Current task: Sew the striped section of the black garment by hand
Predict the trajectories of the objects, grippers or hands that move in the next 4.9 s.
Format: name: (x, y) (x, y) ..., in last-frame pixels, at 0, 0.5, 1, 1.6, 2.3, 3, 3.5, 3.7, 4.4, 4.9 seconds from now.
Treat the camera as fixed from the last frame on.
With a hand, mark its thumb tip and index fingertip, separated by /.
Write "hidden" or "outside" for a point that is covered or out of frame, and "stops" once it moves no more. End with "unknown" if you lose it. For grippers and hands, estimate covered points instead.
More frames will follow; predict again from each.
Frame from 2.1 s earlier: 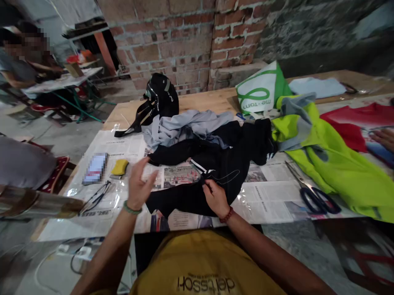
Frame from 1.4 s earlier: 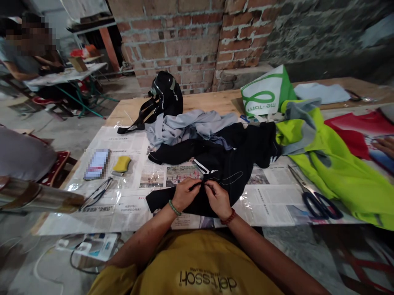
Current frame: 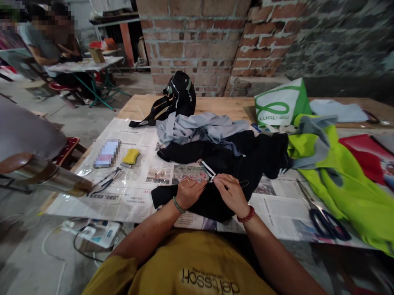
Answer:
sewing needle with thread: (211, 180) (208, 181) (207, 183) (208, 183) (210, 181) (215, 164) (240, 142) (244, 142) (282, 128) (310, 116)
right hand: (215, 180)/(211, 181) (210, 183)/(208, 183) (209, 184)/(208, 183) (210, 182)/(211, 182) (211, 177)/(212, 179) (218, 157)/(219, 157) (247, 134)/(248, 135) (248, 134)/(249, 137) (287, 120)/(290, 118) (321, 110)/(326, 101)

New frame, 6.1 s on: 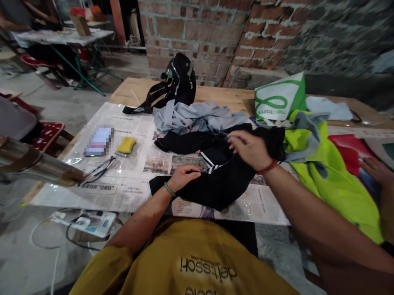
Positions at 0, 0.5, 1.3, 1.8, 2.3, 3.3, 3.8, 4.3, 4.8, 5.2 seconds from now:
sewing needle with thread: (229, 141) (204, 164) (202, 168) (203, 168) (205, 164) (202, 176) (213, 171) (204, 171) stops
right hand: (231, 138)/(228, 137) (209, 165)/(202, 168) (207, 170)/(199, 171) (208, 170)/(201, 172) (208, 166)/(205, 162) (202, 166)/(208, 174) (232, 172)/(224, 166) (216, 187)/(213, 180) (223, 180)/(222, 197) (224, 179)/(223, 197)

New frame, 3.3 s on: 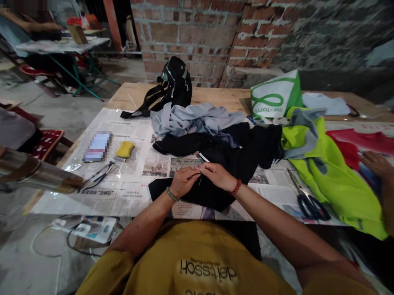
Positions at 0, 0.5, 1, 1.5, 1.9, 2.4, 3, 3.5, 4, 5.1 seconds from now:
sewing needle with thread: (200, 177) (210, 172) (202, 173) (203, 172) (202, 173) (203, 175) (202, 174) (204, 171) (205, 169) (245, 148)
left hand: (199, 175)/(203, 174) (196, 171)/(198, 171) (197, 169)/(196, 169) (197, 170)/(197, 170) (197, 171)/(197, 171) (199, 172)/(198, 172) (201, 175)/(201, 175) (201, 173)/(202, 175) (203, 174)/(202, 177) (199, 173)/(197, 174)
right hand: (200, 167)/(205, 175) (228, 172)/(221, 167) (214, 187)/(211, 180) (221, 180)/(221, 197) (222, 179)/(221, 197) (203, 183)/(204, 177) (204, 178)/(201, 175) (206, 174)/(203, 172) (208, 169)/(208, 170) (261, 139)/(261, 140)

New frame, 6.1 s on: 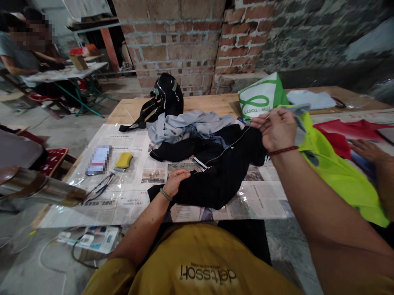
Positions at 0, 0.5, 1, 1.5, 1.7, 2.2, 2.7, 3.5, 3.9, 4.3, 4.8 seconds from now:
sewing needle with thread: (260, 120) (208, 166) (225, 169) (230, 168) (238, 169) (207, 193) (207, 190) (206, 189) (204, 186) (206, 181) (205, 182)
left hand: (191, 175)/(189, 176) (194, 175)/(193, 177) (203, 188)/(204, 185) (203, 185)/(203, 187) (203, 183)/(198, 190) (203, 185)/(205, 184) (204, 186)/(206, 185) (205, 188)/(207, 187) (201, 183)/(204, 183) stops
right hand: (268, 110)/(272, 113) (210, 164)/(207, 163) (227, 167)/(225, 166) (233, 166)/(231, 165) (244, 167)/(241, 164) (208, 194)/(205, 198) (209, 192)/(207, 196) (207, 190)/(204, 192) (224, 174)/(219, 171) (207, 184)/(205, 184) (205, 182)/(205, 186)

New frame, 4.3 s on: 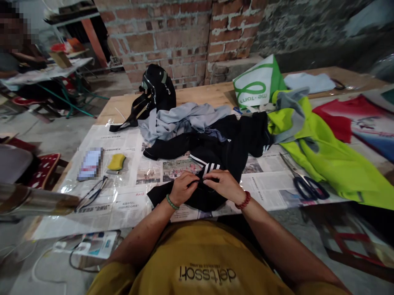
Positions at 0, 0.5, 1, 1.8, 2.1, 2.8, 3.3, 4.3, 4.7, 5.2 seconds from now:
sewing needle with thread: (203, 178) (201, 179) (207, 172) (199, 172) (196, 171) (196, 159) (201, 143) (219, 102) (192, 165) (187, 169)
left hand: (196, 181)/(200, 180) (195, 181)/(200, 180) (200, 183)/(202, 179) (199, 180)/(199, 181) (195, 176)/(198, 176) (197, 176)/(193, 182) (192, 173)/(188, 175) (191, 174)/(188, 178) (189, 176)/(189, 173) (185, 174)/(185, 173)
right hand: (204, 181)/(202, 181) (202, 180)/(202, 183) (208, 170)/(210, 175) (200, 168)/(201, 172) (197, 170)/(198, 170) (194, 154)/(199, 155) (203, 131)/(205, 133) (217, 106)/(213, 103) (195, 166)/(190, 168) (195, 170)/(186, 172)

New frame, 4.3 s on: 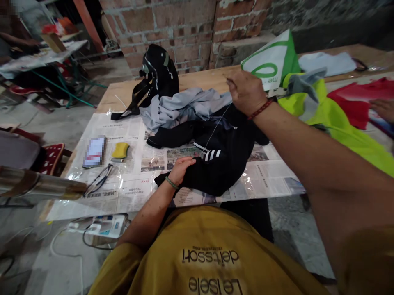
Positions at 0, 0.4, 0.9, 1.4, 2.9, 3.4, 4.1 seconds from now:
sewing needle with thread: (228, 82) (197, 152) (192, 157) stops
right hand: (225, 87)/(221, 84) (200, 153)/(195, 155) (200, 157)/(191, 160) (199, 158)/(191, 160) (194, 150)/(200, 156) (193, 154)/(200, 161) (199, 167)/(195, 158)

